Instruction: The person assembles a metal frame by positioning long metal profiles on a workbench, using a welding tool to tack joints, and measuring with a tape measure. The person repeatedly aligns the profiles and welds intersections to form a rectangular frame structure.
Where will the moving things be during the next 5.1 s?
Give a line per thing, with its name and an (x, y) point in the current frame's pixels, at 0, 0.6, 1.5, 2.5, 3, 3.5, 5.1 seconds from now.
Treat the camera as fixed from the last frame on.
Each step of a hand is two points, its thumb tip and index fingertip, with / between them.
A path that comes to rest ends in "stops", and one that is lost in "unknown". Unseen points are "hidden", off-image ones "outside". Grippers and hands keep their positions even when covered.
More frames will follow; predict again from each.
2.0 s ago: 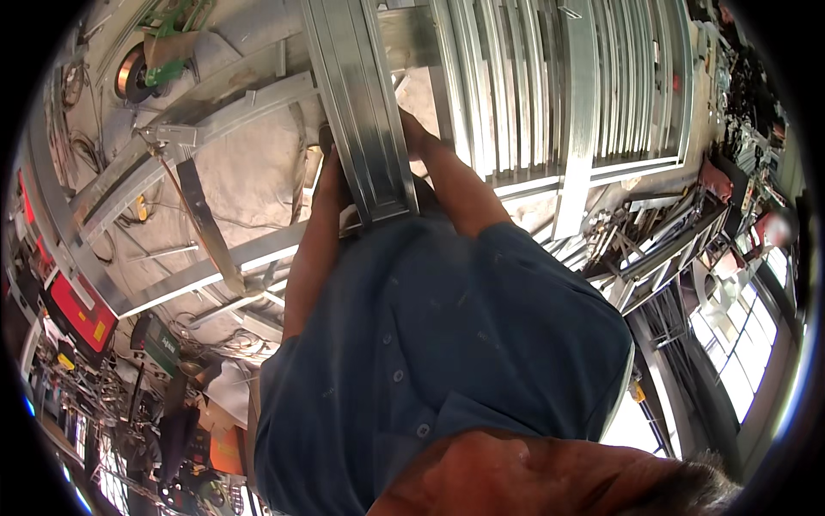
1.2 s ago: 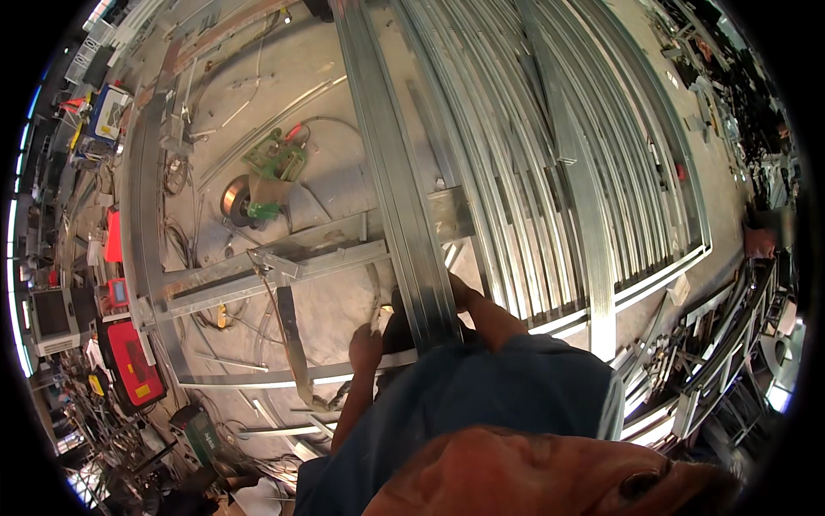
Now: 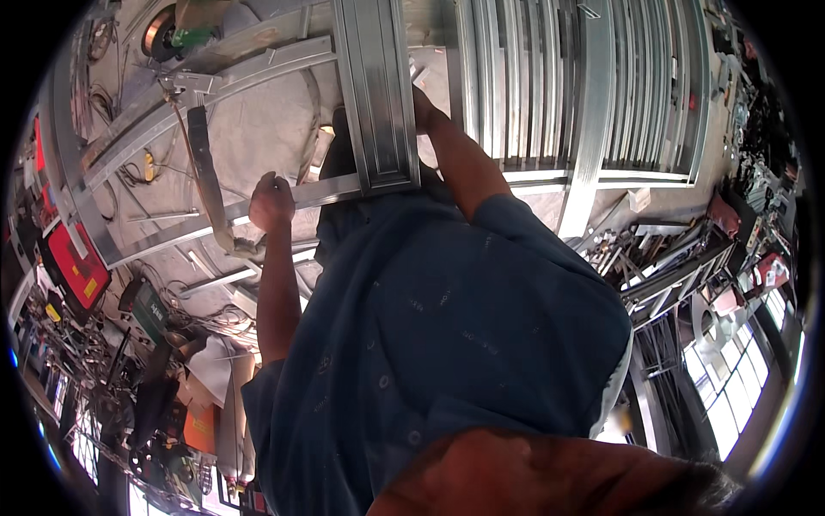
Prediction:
wide grooved metal profile: (375, 77) (382, 68) (378, 44) (382, 80) (381, 75) outside outside

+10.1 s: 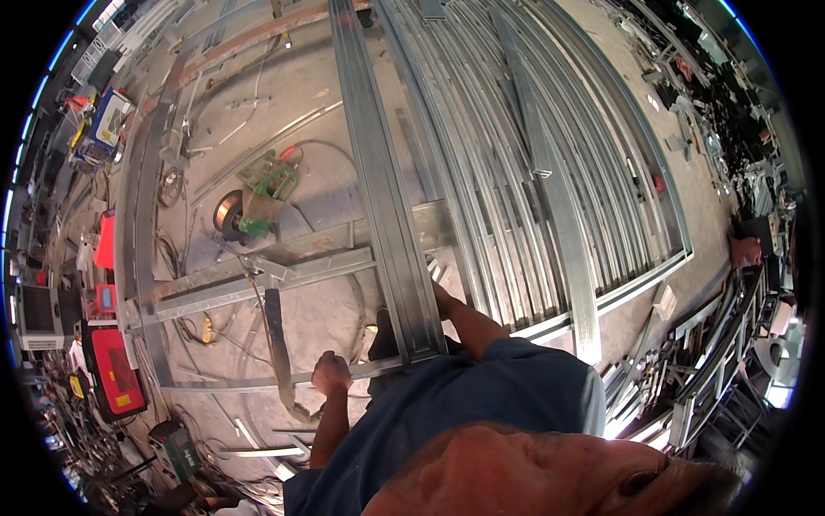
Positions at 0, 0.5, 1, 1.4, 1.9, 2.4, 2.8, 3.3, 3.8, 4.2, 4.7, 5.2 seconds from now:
wide grooved metal profile: (383, 187) (382, 188) (381, 187) (381, 188) (381, 191) (389, 221) (389, 199) (390, 189) (389, 193) (391, 204) (395, 215) (389, 199)
right hand: (416, 278)/(397, 289) (418, 276)/(398, 289) (419, 274)/(398, 288) (420, 273)/(399, 289) (420, 271)/(398, 288) (410, 239)/(430, 236) (395, 213)/(419, 197) (401, 216)/(422, 204) stops

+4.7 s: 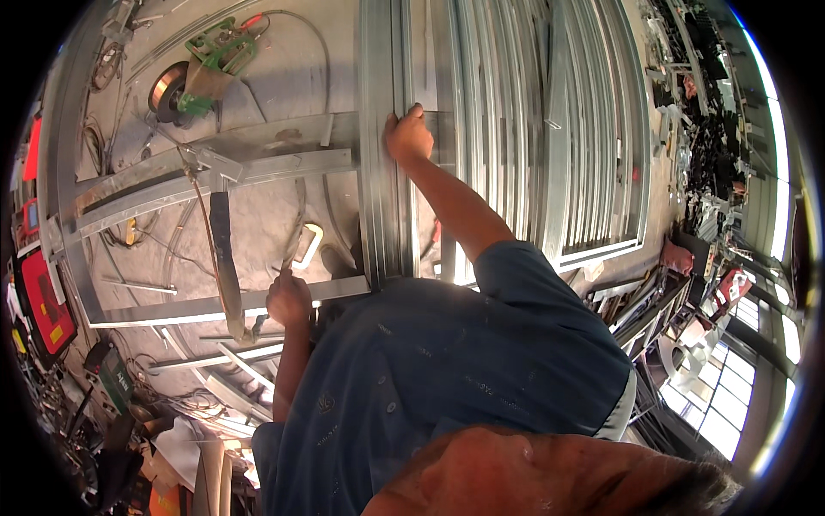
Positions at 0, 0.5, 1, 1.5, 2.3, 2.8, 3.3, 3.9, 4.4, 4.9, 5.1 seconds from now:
wide grooved metal profile: (384, 116) (382, 96) (380, 85) (384, 162) (385, 214) (389, 222) (383, 224) (387, 223) (391, 219) stops
right hand: (391, 117)/(415, 112) (391, 116)/(415, 113) (390, 115)/(412, 113) (389, 117)/(412, 116) (410, 159)/(412, 158) (419, 209)/(392, 210) (415, 209)/(387, 211) (410, 223)/(405, 211) (405, 267)/(426, 225) stops

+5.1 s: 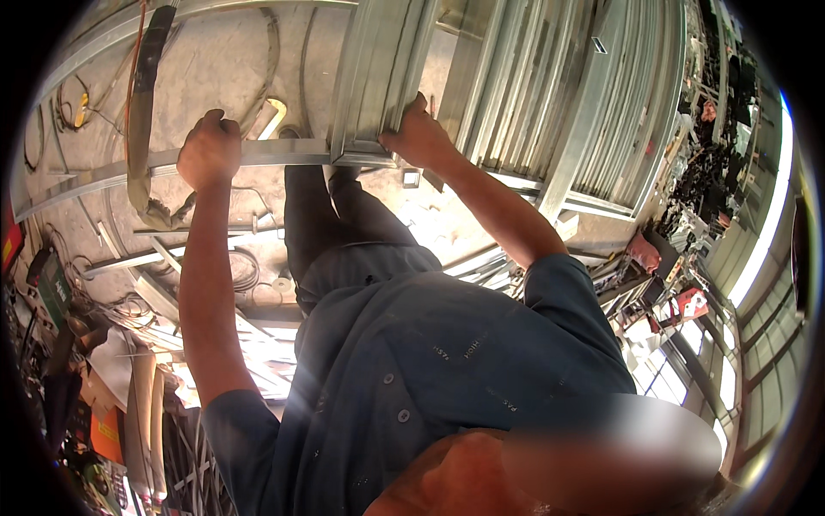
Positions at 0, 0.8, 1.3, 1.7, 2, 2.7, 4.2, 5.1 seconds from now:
wide grooved metal profile: (380, 71) (381, 67) (379, 65) (380, 64) (383, 61) (386, 60) outside outside
silver welding gun with black handle: (162, 17) (162, 17) (162, 17) (162, 17) (162, 17) (162, 17) outside (311, 93)
left hand: (224, 121)/(219, 113) (224, 121)/(220, 113) (225, 120)/(219, 114) (224, 121)/(219, 113) (224, 120)/(221, 113) (225, 121)/(221, 114) (153, 42)/(145, 1) (273, 124)/(278, 106)
right hand: (383, 140)/(424, 103) (383, 147)/(428, 102) (380, 146)/(425, 105) (383, 147)/(425, 103) (384, 142)/(421, 104) (384, 129)/(411, 101) (290, 193)/(317, 165) (171, 155)/(204, 109)

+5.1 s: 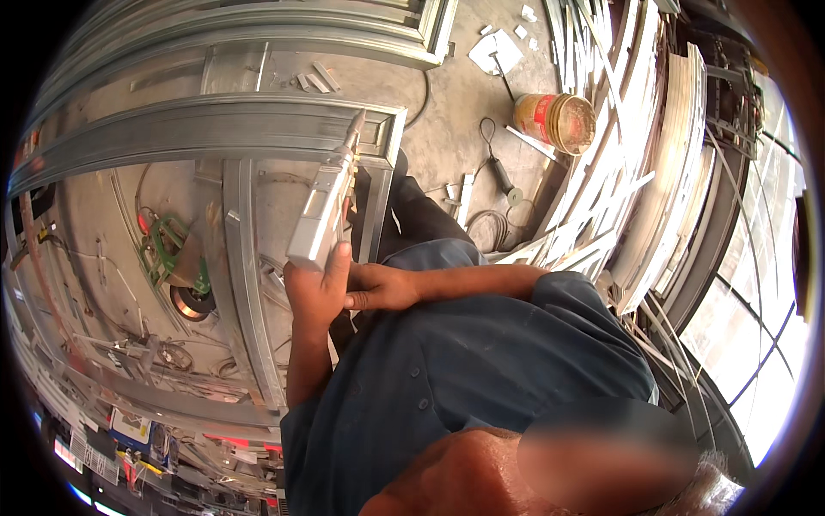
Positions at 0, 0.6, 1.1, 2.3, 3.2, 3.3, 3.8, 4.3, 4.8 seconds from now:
silver welding gun with black handle: (322, 209) (310, 221) (327, 211) (347, 196) stops
left hand: (340, 244)/(329, 235) (328, 259)/(313, 241) (342, 245)/(336, 229) (354, 228)/(352, 218) (354, 229)/(352, 216) (354, 227)/(353, 214) (354, 227)/(353, 211) (355, 227)/(352, 218) (355, 227)/(352, 219)
right hand: (347, 309)/(327, 272) (379, 119)/(387, 125) (374, 184)/(406, 150) (358, 241)/(365, 202) stops

